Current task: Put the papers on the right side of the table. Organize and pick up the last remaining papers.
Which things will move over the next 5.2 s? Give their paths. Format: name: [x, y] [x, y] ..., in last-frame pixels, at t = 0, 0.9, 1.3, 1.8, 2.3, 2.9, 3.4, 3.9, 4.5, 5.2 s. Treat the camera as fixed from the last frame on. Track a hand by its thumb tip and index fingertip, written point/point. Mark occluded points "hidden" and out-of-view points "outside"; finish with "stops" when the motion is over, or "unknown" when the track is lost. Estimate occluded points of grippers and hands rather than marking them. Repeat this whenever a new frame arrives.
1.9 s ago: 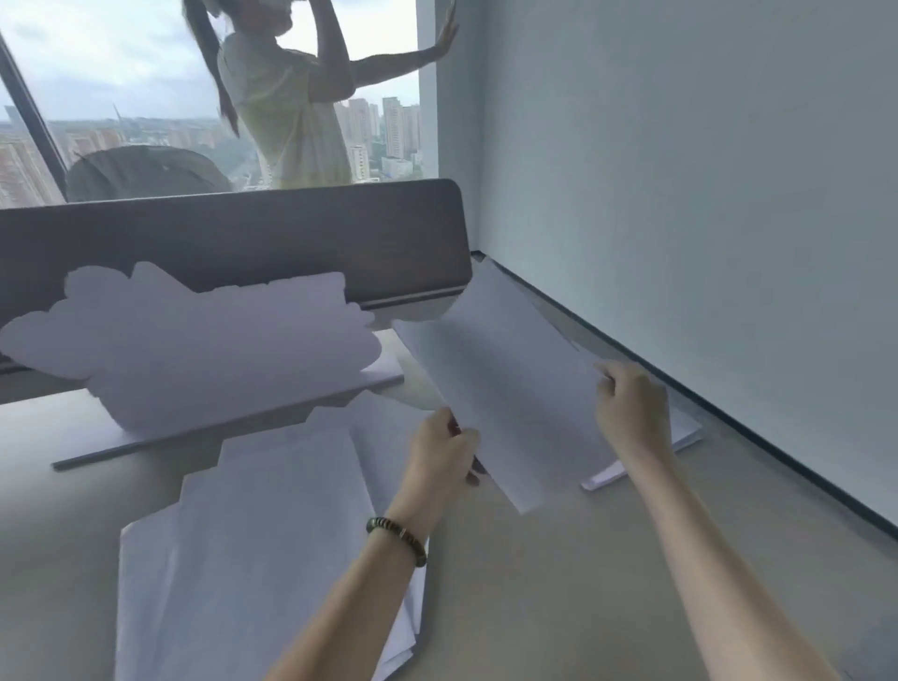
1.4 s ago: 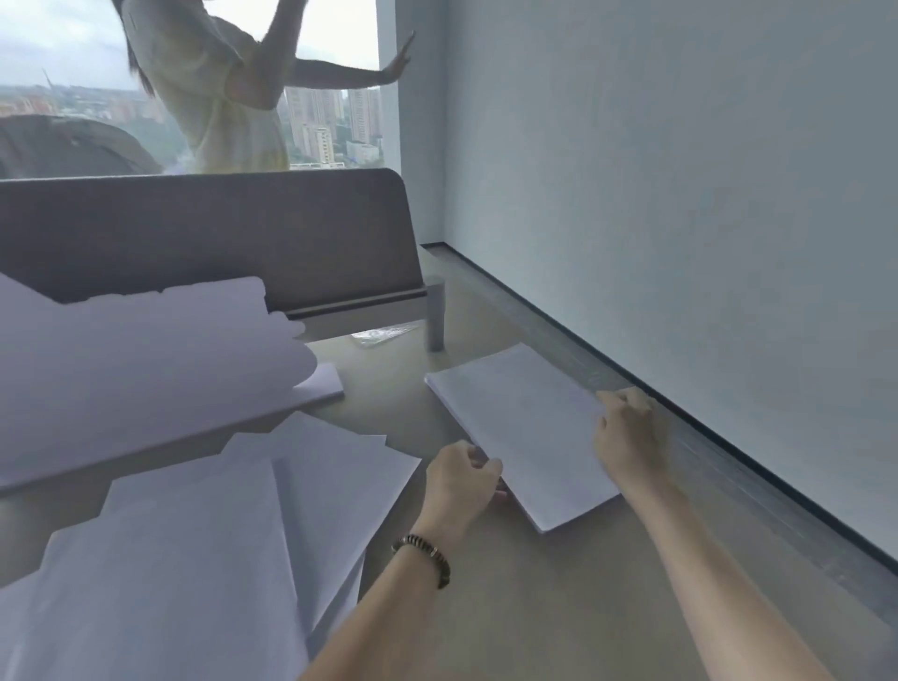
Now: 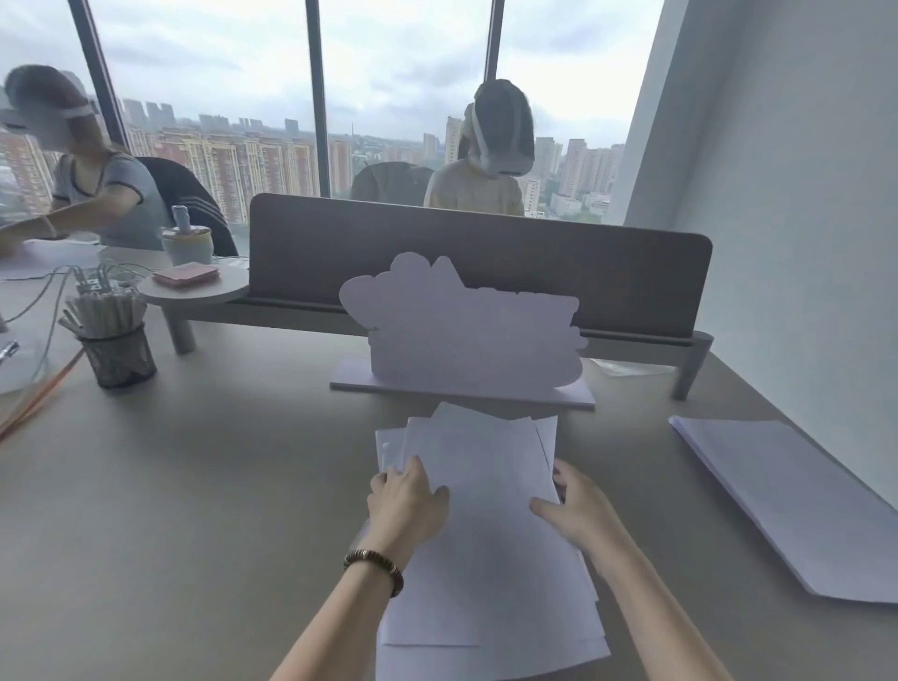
pile of white paper sheets: [484, 531] [498, 539] [500, 491] [493, 404] [494, 408] [514, 409] [744, 472] [774, 528] [751, 527] [587, 482]
left hand: [441, 484]/[418, 479] [437, 486]/[423, 460] [451, 476]/[429, 478] [415, 425]/[414, 408] [430, 453]/[441, 452] [491, 445]/[500, 455] [730, 514]/[746, 512] [748, 509]/[750, 519] [705, 520]/[707, 521] [545, 482]/[518, 482]
right hand: [529, 507]/[538, 477] [546, 501]/[539, 481] [552, 440]/[563, 391] [567, 410]/[573, 369] [558, 440]/[549, 429] [610, 465]/[605, 468] outside/[884, 484] outside [870, 532]/[857, 521] [674, 484]/[663, 474]

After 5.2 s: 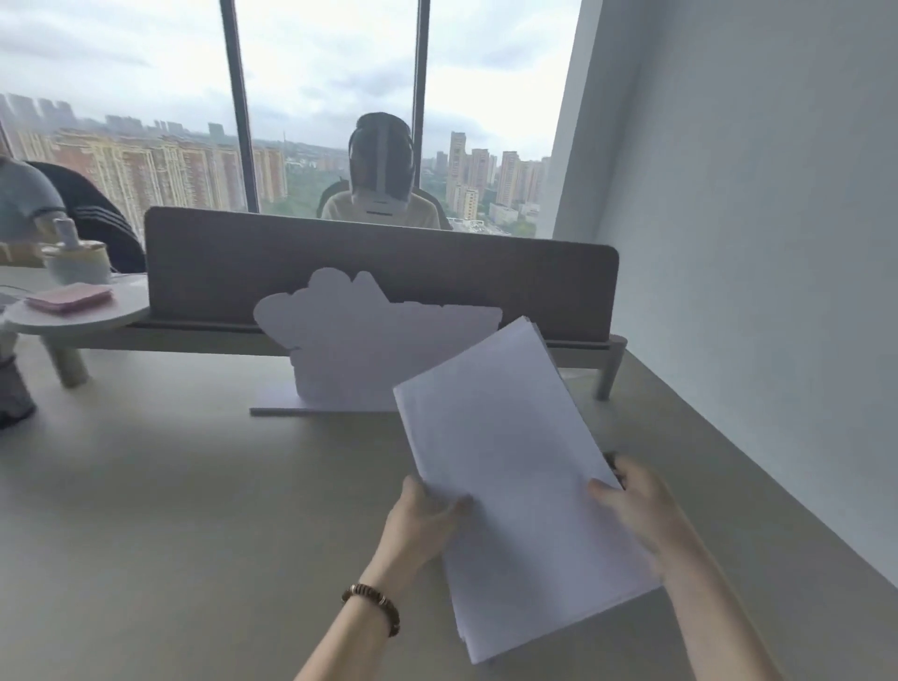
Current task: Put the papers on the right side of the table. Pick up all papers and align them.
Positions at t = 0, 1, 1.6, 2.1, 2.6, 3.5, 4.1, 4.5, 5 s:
pile of white paper sheets: [519, 487] [334, 444] [348, 442] [366, 380] [334, 434] [351, 472] [353, 428] [329, 395] [314, 409]
left hand: [469, 496]/[444, 499] [282, 481]/[292, 481] [305, 490]/[308, 482] [296, 475]/[312, 450] [240, 473]/[249, 459] [271, 506]/[272, 490] [189, 464]/[220, 431] [299, 438]/[314, 418] [277, 436]/[288, 432]
right hand: [589, 484]/[579, 476] [412, 422]/[404, 398] [408, 454]/[401, 434] [410, 431]/[415, 406] [474, 416]/[478, 379] [451, 482]/[449, 452] [443, 461]/[447, 433] [405, 480]/[413, 454] [445, 425]/[446, 398]

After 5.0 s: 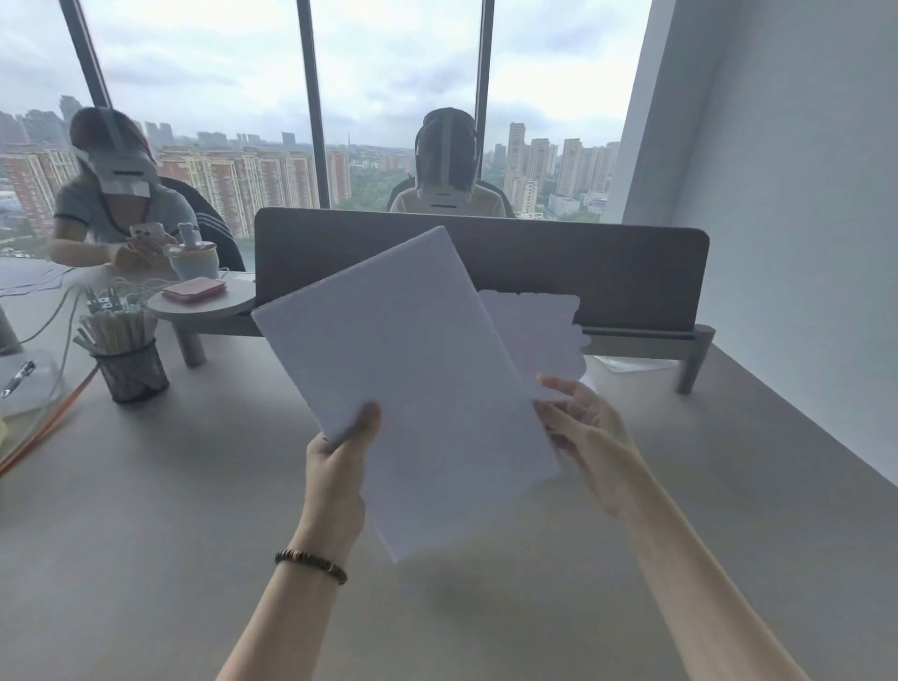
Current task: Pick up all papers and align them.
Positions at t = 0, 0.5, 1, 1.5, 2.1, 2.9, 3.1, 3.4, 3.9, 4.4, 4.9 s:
pile of white paper sheets: [413, 386] [457, 391] [455, 409] [458, 404] [459, 350] [456, 404] [467, 419] [459, 440] [457, 432] [462, 399] [443, 368]
left hand: [381, 408]/[390, 405] [414, 413]/[414, 428] [430, 452]/[422, 450] [424, 449]/[425, 440] [414, 426]/[431, 407] [383, 420]/[387, 409] [393, 430]/[397, 424] [396, 452]/[393, 444] [385, 456]/[383, 439] [326, 400]/[366, 395] [413, 394]/[420, 381]
right hand: [535, 406]/[534, 380] [531, 389]/[521, 382] [522, 421]/[511, 407] [523, 426]/[511, 417] [511, 403]/[503, 386] [554, 409]/[551, 376] [571, 393]/[568, 384] [556, 437]/[555, 407] [551, 451]/[553, 418] [559, 435]/[565, 407] [508, 459]/[514, 433]

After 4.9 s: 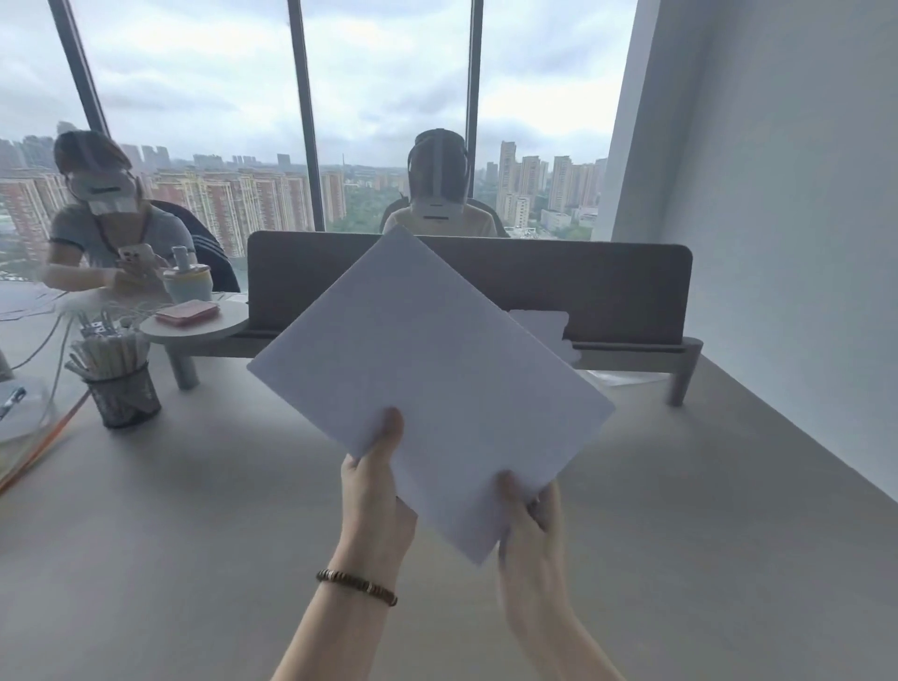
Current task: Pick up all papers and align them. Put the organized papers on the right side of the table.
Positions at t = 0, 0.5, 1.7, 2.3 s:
pile of white paper sheets: [432, 388] [425, 388] [536, 441] [759, 496]
left hand: [403, 414]/[410, 401] [397, 414]/[405, 407] [507, 450]/[508, 449] [688, 480]/[687, 490]
right hand: [499, 478]/[505, 451] [514, 379]/[505, 373] [621, 447]/[607, 449] [838, 494]/[823, 496]

